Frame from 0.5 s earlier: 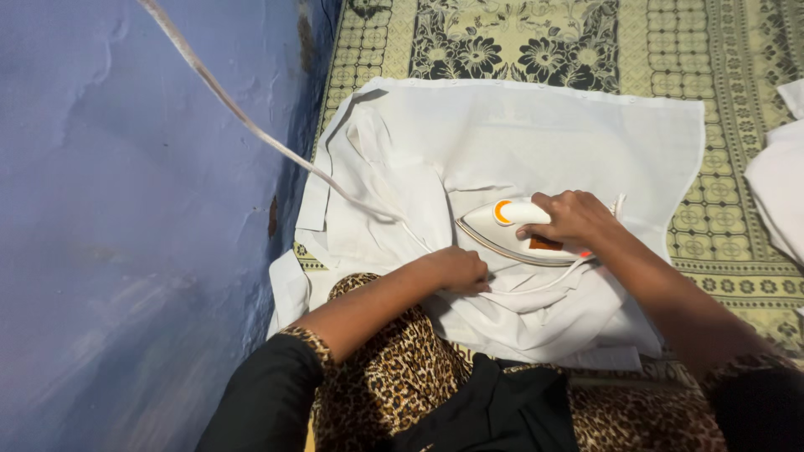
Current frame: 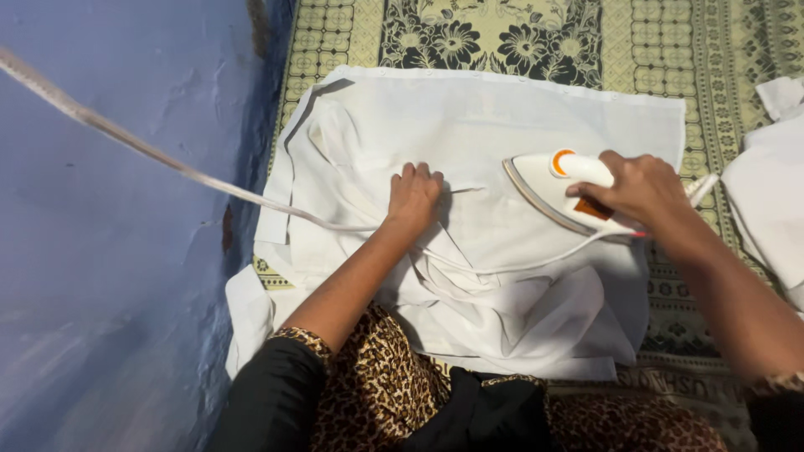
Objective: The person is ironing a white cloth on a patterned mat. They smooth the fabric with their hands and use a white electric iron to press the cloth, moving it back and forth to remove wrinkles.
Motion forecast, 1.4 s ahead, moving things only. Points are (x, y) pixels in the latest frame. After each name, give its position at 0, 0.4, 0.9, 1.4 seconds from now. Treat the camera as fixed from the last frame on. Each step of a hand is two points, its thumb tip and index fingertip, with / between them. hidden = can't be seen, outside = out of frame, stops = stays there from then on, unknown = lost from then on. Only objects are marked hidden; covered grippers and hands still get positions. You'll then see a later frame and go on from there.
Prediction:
white electric iron: (573, 195) (525, 157) (509, 152) (524, 162)
white collared shirt: (459, 213) (474, 216) (471, 217) (464, 213)
left hand: (430, 201)/(435, 182) (346, 121)/(282, 102) (312, 115)/(305, 106) (434, 203)/(450, 199)
right hand: (568, 192)/(603, 175) (515, 151)/(550, 134) (495, 145)/(529, 130) (516, 156)/(548, 139)

